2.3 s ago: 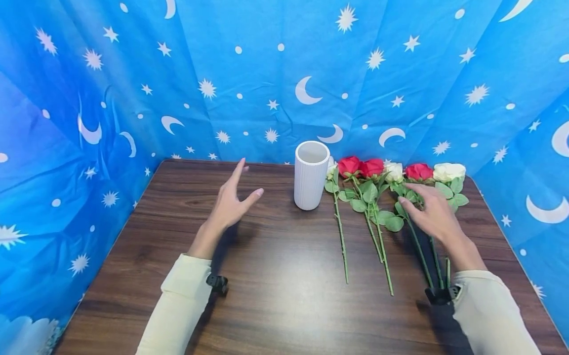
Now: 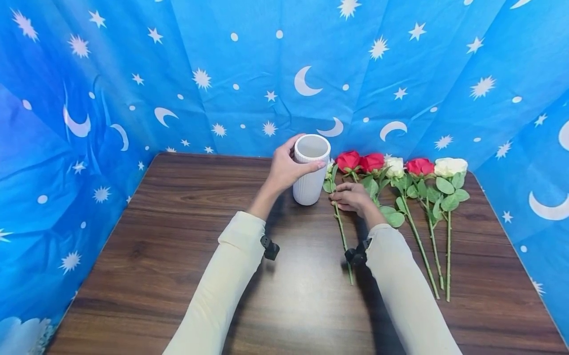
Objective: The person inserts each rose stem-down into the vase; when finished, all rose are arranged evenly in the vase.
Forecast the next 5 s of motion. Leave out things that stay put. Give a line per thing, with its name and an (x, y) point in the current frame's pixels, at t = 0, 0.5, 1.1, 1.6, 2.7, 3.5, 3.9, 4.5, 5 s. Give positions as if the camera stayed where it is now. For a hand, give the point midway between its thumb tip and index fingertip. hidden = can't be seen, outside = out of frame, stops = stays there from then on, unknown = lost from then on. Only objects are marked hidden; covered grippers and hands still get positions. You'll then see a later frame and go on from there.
pale pink rose: (336, 204) (336, 203) (341, 192) (346, 178) (366, 129) (387, 76) (401, 50) (375, 43) (354, 60)
right hand: (335, 193) (336, 189) (344, 180) (349, 166) (371, 116) (397, 54) (419, 14) (388, 12) (362, 39)

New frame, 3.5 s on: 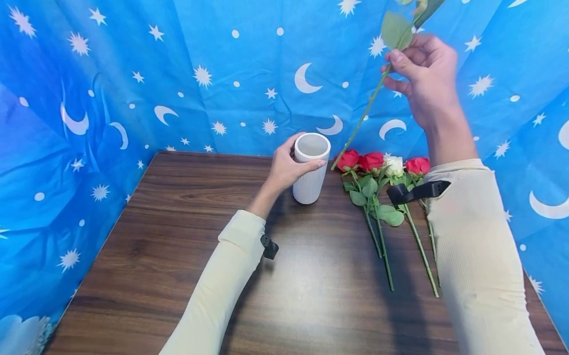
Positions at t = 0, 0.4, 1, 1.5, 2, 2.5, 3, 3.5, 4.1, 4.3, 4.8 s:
pale pink rose: (388, 71) (401, 45) (375, 39) (353, 57) (336, 81) (324, 100) (321, 107) (318, 122) (318, 122) stops
right hand: (397, 49) (419, 10) (389, 8) (363, 35) (342, 63) (329, 93) (326, 106) (321, 125) (327, 122) (333, 120) (351, 128)

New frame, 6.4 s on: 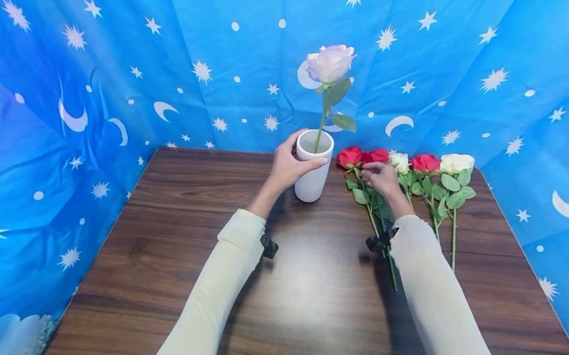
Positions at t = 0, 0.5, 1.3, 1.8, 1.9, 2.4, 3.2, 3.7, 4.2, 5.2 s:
red rose with shorter stem: (365, 192) (361, 193) (359, 193) (363, 187) (364, 184) (365, 174) (368, 159) (383, 130) (393, 99) (375, 83)
right hand: (365, 170) (361, 182) (363, 182) (368, 176) (368, 174) (369, 164) (375, 141) (393, 110) (415, 72) (398, 53)

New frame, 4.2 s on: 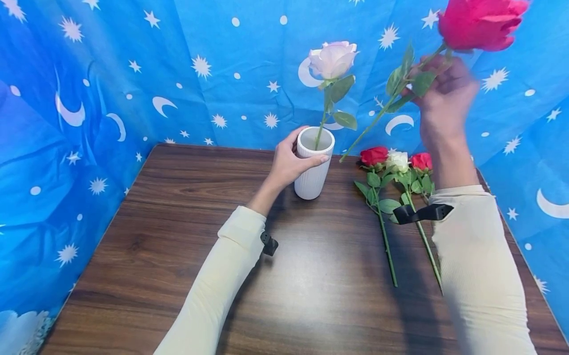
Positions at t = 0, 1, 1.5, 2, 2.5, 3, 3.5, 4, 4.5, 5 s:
red rose with shorter stem: (396, 97) (377, 79) (370, 82) (359, 91) (349, 104) (338, 111) (329, 126) stops
right hand: (418, 71) (400, 51) (394, 56) (377, 67) (363, 85) (347, 96) (333, 116) (331, 121) (333, 129) (334, 129)

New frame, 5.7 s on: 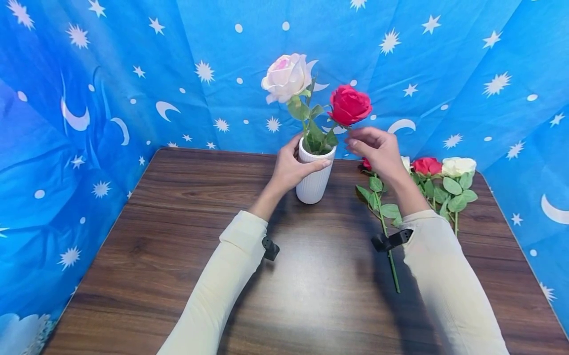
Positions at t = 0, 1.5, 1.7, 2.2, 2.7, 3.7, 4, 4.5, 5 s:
red rose with longer stem: (380, 212) (380, 212) (380, 212) (379, 212) (380, 216) (383, 212) (382, 199) (381, 189) (381, 178)
right hand: (352, 138) (385, 170) (383, 174) (379, 185) (383, 188) (383, 181) (385, 169) (388, 156) (390, 145)

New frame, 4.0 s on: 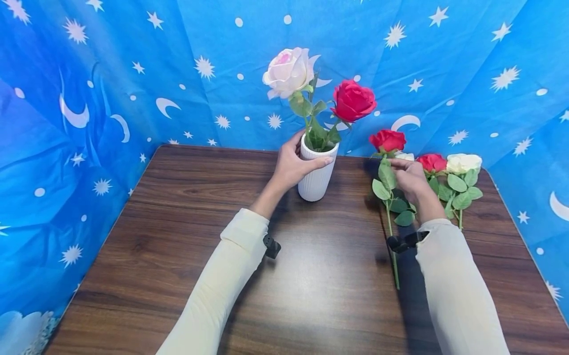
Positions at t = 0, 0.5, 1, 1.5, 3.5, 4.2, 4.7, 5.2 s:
red rose with longer stem: (388, 198) (386, 188) (387, 177) (387, 166) hidden hidden (355, 74) (347, 81)
right hand: (389, 167) (392, 153) (395, 141) (397, 130) unknown

